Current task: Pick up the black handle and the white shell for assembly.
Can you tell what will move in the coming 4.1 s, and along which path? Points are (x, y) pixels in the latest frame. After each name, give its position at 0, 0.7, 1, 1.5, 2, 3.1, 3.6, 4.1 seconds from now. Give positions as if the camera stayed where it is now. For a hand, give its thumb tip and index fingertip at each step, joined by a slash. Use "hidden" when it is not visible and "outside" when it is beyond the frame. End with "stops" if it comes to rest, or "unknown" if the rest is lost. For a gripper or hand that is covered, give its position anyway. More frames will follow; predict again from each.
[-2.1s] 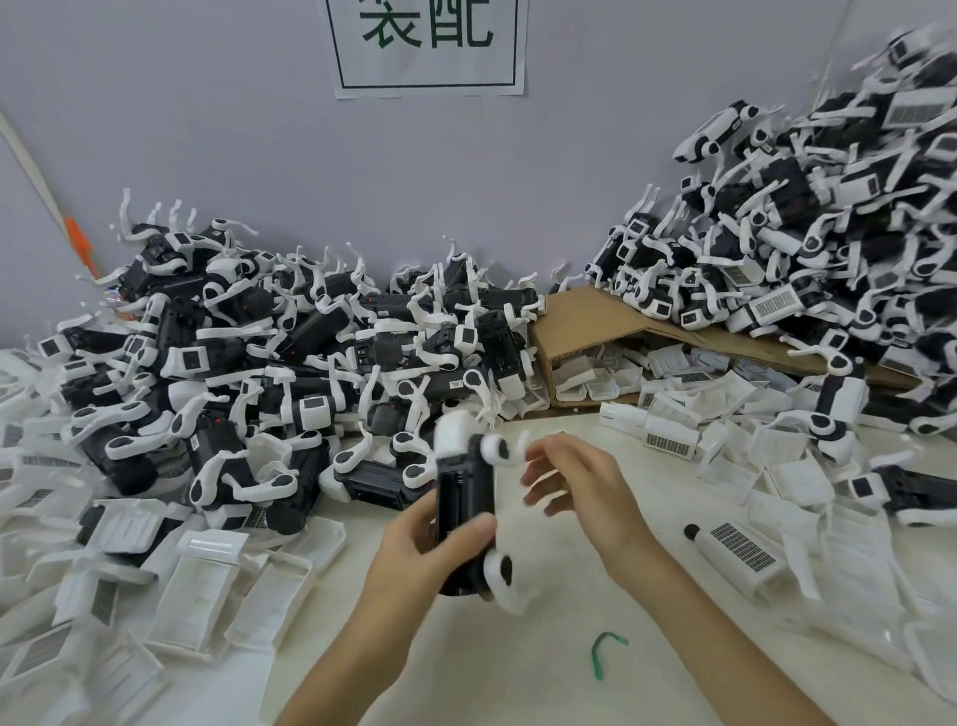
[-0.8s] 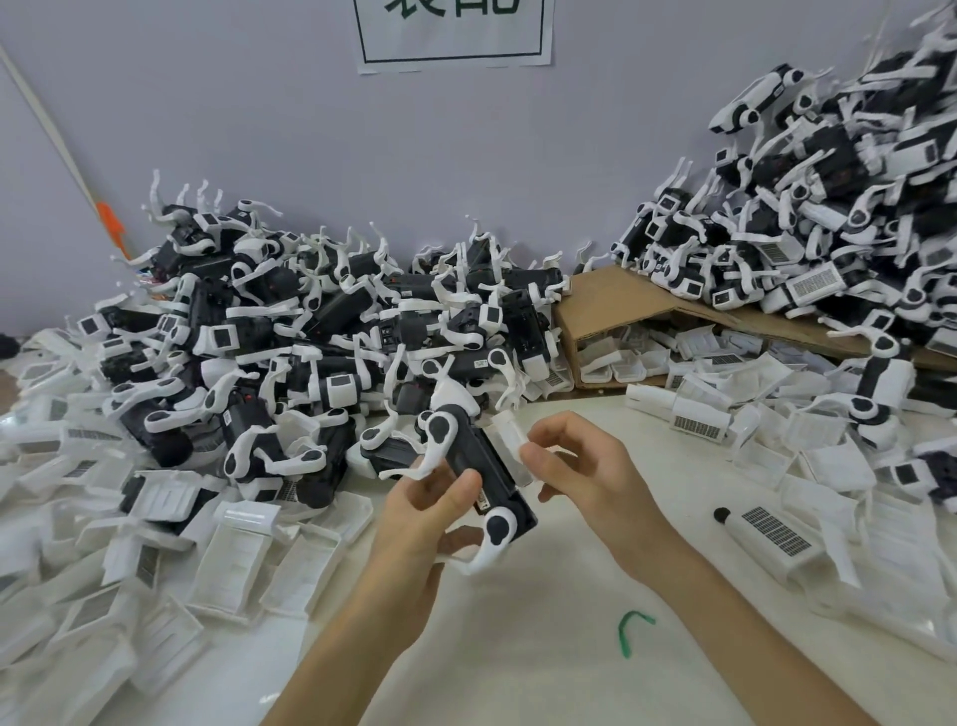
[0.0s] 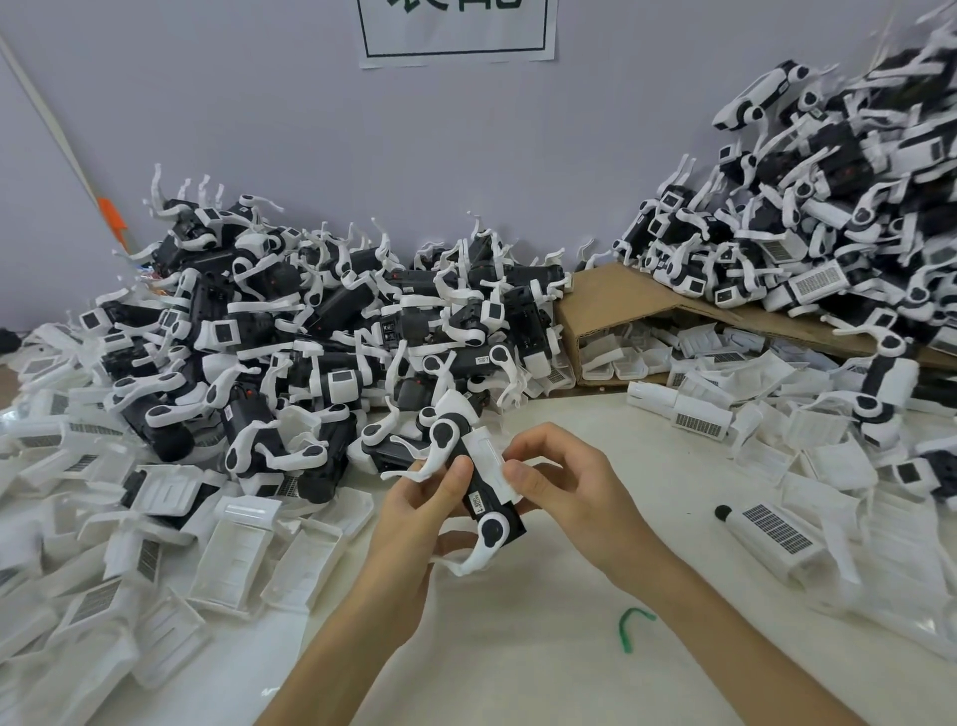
black handle with white legs: (476, 476) (488, 468) (496, 463) (501, 472) (500, 476) (489, 487) (491, 473) (486, 473)
white shell with barcode: (490, 463) (494, 463) (500, 465) (504, 479) (499, 487) (485, 524) (469, 501) (483, 482)
left hand: (471, 459)/(480, 457) (456, 451)/(488, 456) (537, 513)/(521, 460) (542, 515)/(533, 470) (531, 502)/(529, 470) (462, 502)/(479, 448) (468, 490)/(468, 458) (494, 477)/(494, 459)
right hand: (503, 464)/(502, 460) (497, 457)/(484, 459) (506, 458)/(478, 467) (495, 478)/(476, 479) (508, 461)/(487, 487) (465, 532)/(489, 467) (486, 504)/(499, 452) (523, 451)/(513, 416)

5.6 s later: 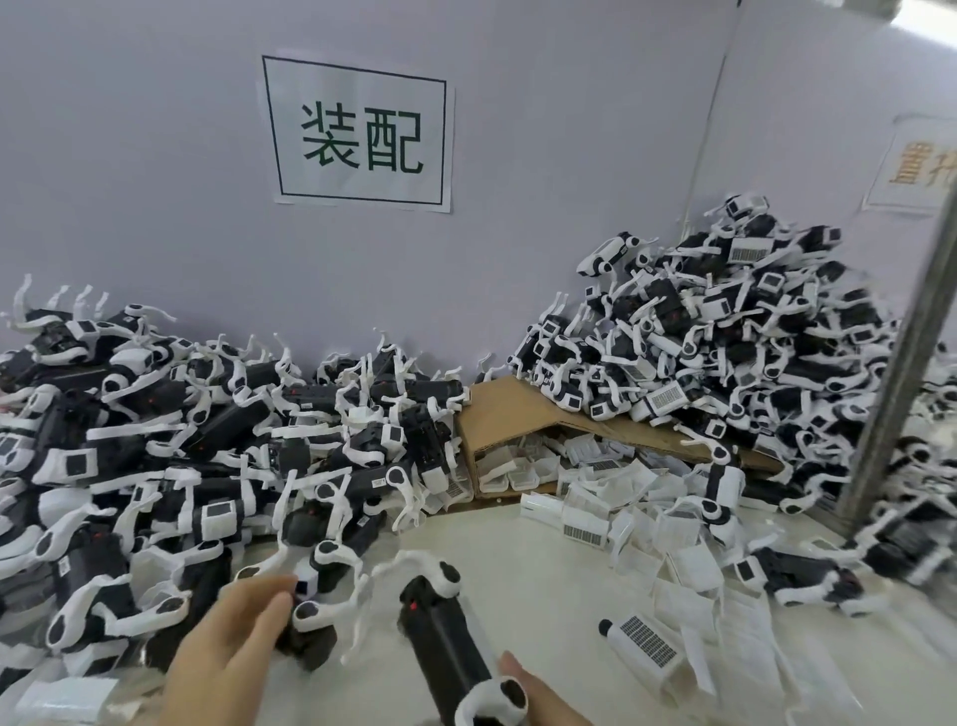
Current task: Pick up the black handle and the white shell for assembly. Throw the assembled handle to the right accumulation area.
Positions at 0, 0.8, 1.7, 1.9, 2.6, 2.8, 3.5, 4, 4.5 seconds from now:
black handle with white legs: (307, 626) (305, 612) (350, 627) (366, 613) (363, 606) (373, 596) (435, 643) (407, 651) (319, 607)
left hand: (290, 601)/(310, 591) (327, 669)/(328, 608) (276, 572)/(333, 575) (304, 586)/(330, 596) (303, 600)/(338, 595) (296, 591)/(339, 584) (391, 637)/(413, 627) (407, 711)/(426, 636) (309, 579)/(363, 599)
right hand: (488, 651)/(498, 547) (405, 614)/(393, 561) (354, 693)/(364, 595) (372, 665)/(386, 593) (403, 612)/(438, 512) (407, 592)/(415, 551) (420, 580)/(438, 579) (414, 577)/(401, 552) (404, 662)/(406, 614)

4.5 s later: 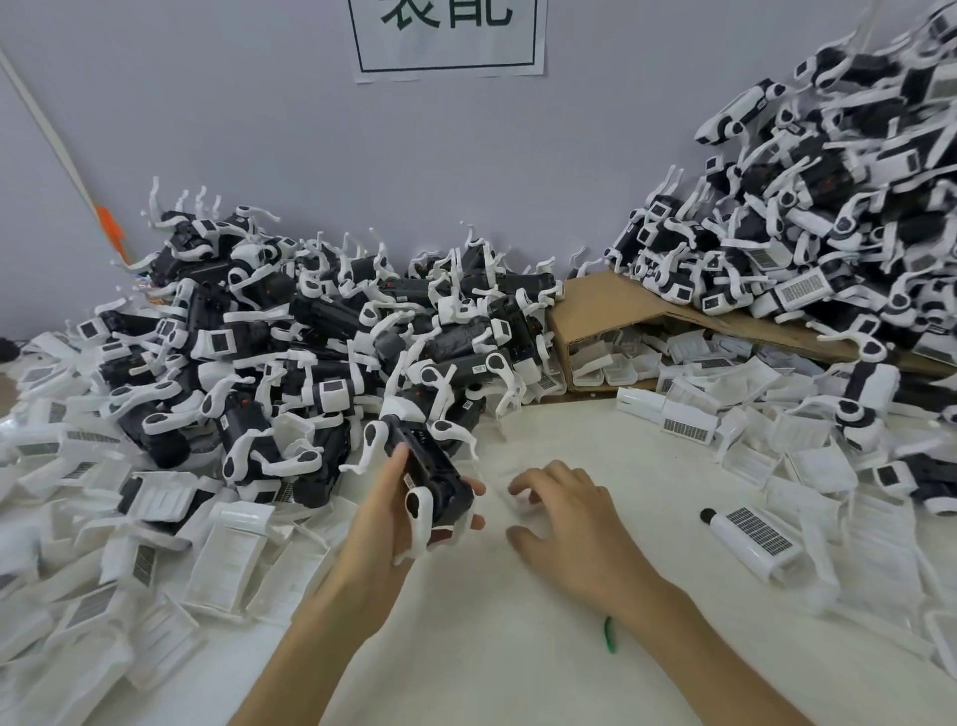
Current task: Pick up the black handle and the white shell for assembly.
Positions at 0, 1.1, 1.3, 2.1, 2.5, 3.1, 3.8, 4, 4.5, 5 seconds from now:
black handle with white legs: (428, 467) (466, 474) (473, 478) (480, 490) (482, 475) (482, 465) (504, 478) (503, 478) (495, 470) (490, 485)
white shell with barcode: (523, 501) (494, 471) (493, 478) (498, 488) (491, 475) (490, 471) (507, 484) (506, 486) (498, 476) (476, 510)
left hand: (418, 441)/(465, 465) (460, 469)/(484, 466) (466, 471)/(491, 467) (477, 485)/(500, 480) (458, 468)/(504, 483) (489, 492)/(500, 456) (506, 502)/(515, 458) (512, 519)/(514, 460) (512, 504)/(509, 445) (472, 522)/(477, 481)
right hand: (504, 523)/(504, 484) (511, 465)/(489, 457) (510, 466)/(488, 463) (507, 469)/(460, 485) (508, 464)/(458, 468) (498, 476)/(480, 466) (494, 474)/(483, 460) (491, 477)/(483, 457) (482, 489)/(481, 452) (486, 494)/(509, 442)

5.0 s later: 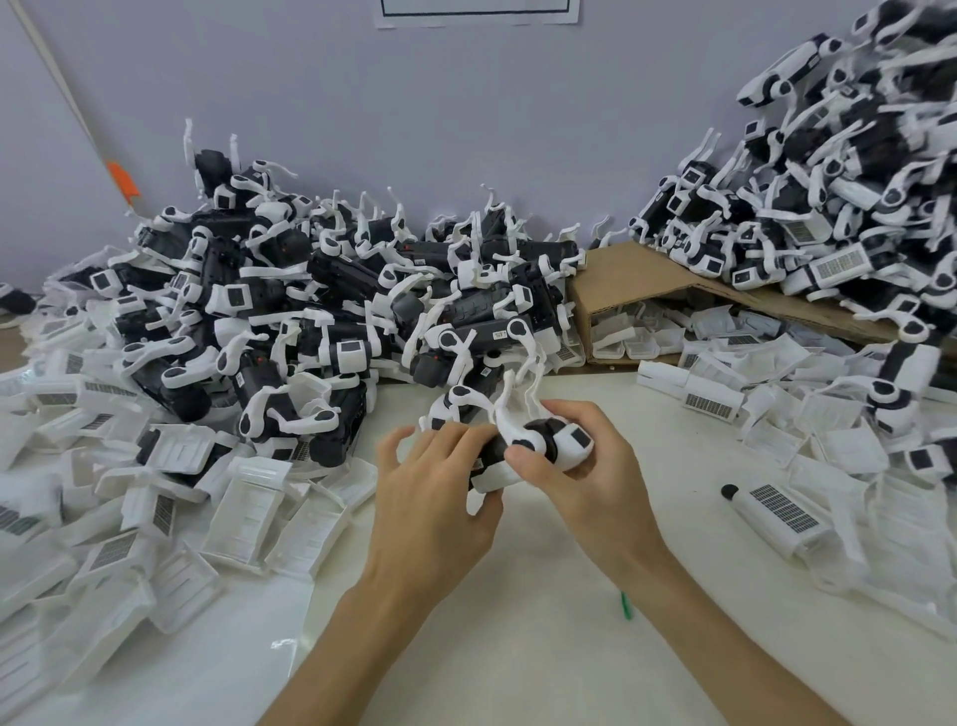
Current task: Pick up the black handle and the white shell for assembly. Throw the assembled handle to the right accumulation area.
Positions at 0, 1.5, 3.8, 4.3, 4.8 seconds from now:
black handle with white legs: (516, 448) (457, 455) outside hidden hidden
white shell with barcode: (496, 475) (447, 440) hidden hidden hidden
left hand: (491, 487)/(497, 446) (449, 418)/(496, 445) (514, 417)/(521, 343) (492, 475)/(461, 413) (476, 480)/(482, 426)
right hand: (511, 458)/(534, 407) (498, 474)/(487, 425) (635, 183)/(634, 139) (479, 481)/(474, 407) (496, 464)/(490, 393)

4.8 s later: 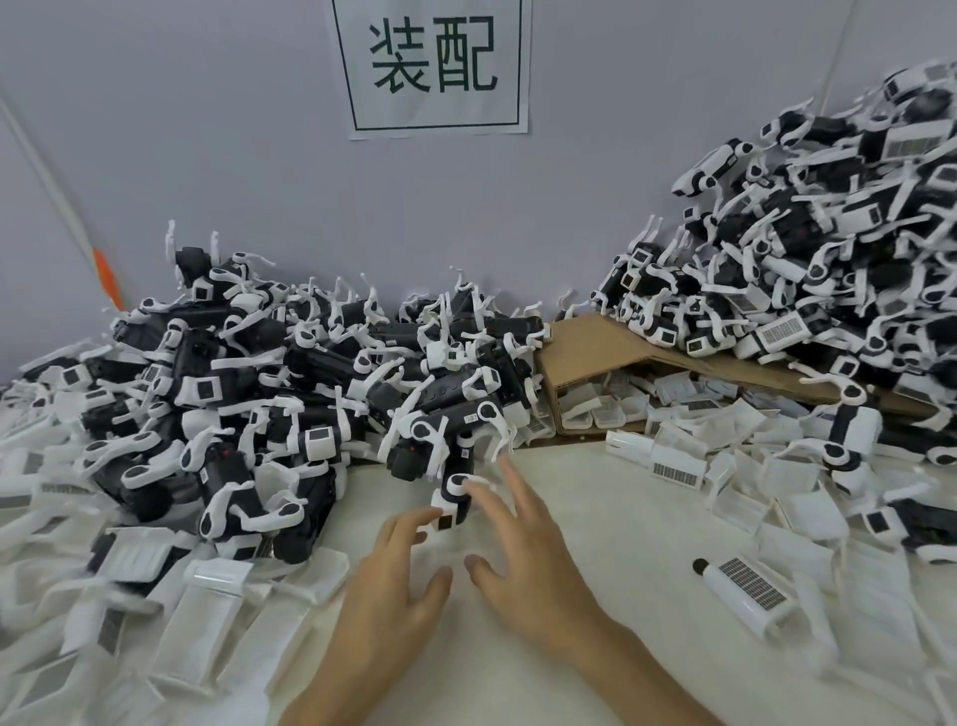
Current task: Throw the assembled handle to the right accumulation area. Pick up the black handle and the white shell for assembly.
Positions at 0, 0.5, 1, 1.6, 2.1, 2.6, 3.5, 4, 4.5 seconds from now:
black handle with white legs: (455, 486) (417, 523) (446, 539) (447, 496) (442, 495) (443, 508) (395, 521) (419, 534) (413, 538)
white shell with barcode: (677, 469) (677, 469) (677, 469) (677, 469) (677, 469) (677, 469) (677, 469) (673, 470) (639, 481)
left hand: (445, 570)/(448, 513) (412, 514)/(416, 514) (459, 549)/(456, 513) (414, 531)/(428, 492) (400, 520)/(422, 483) (423, 531)/(427, 490) (400, 501)/(440, 502) (413, 508)/(454, 524) (405, 505)/(444, 519)
right hand: (465, 551)/(457, 476) (448, 545)/(430, 485) (496, 496)/(492, 456) (516, 472)/(498, 472) (496, 484)/(493, 471) (486, 513)/(482, 474) (458, 522)/(445, 519) (664, 505)/(674, 453) (637, 494)/(618, 471)

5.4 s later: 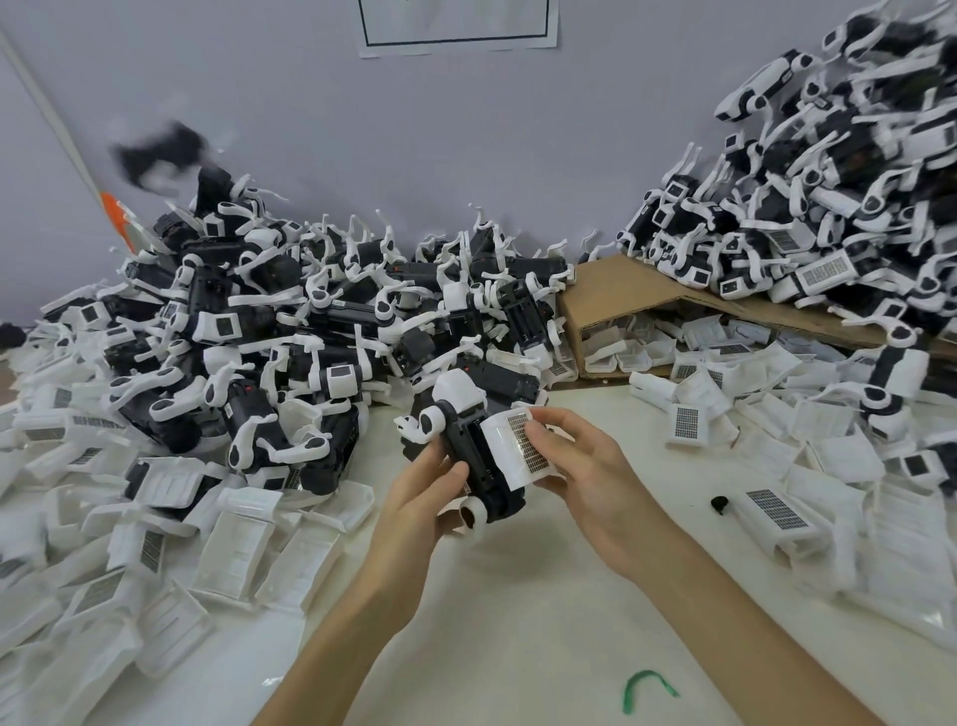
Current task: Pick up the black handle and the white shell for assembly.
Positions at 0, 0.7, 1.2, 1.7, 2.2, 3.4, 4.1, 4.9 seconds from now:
black handle with white legs: (478, 449) (493, 451) (495, 456) (493, 445) (489, 455) (484, 472) (493, 465) (469, 485)
white shell with barcode: (519, 446) (519, 451) (507, 452) (500, 442) (491, 455) (464, 501) (480, 491) (468, 486)
left hand: (468, 467)/(488, 427) (485, 467)/(479, 424) (491, 469)/(482, 427) (478, 455)/(494, 425) (499, 487)/(501, 440) (466, 508)/(482, 462) (493, 506)/(486, 446) (452, 445)/(436, 416)
right hand: (522, 425)/(514, 415) (527, 425)/(504, 421) (520, 427)/(496, 430) (511, 419)/(463, 440) (492, 457)/(470, 448) (468, 496)/(470, 431) (494, 459)/(493, 434) (508, 469)/(484, 426)

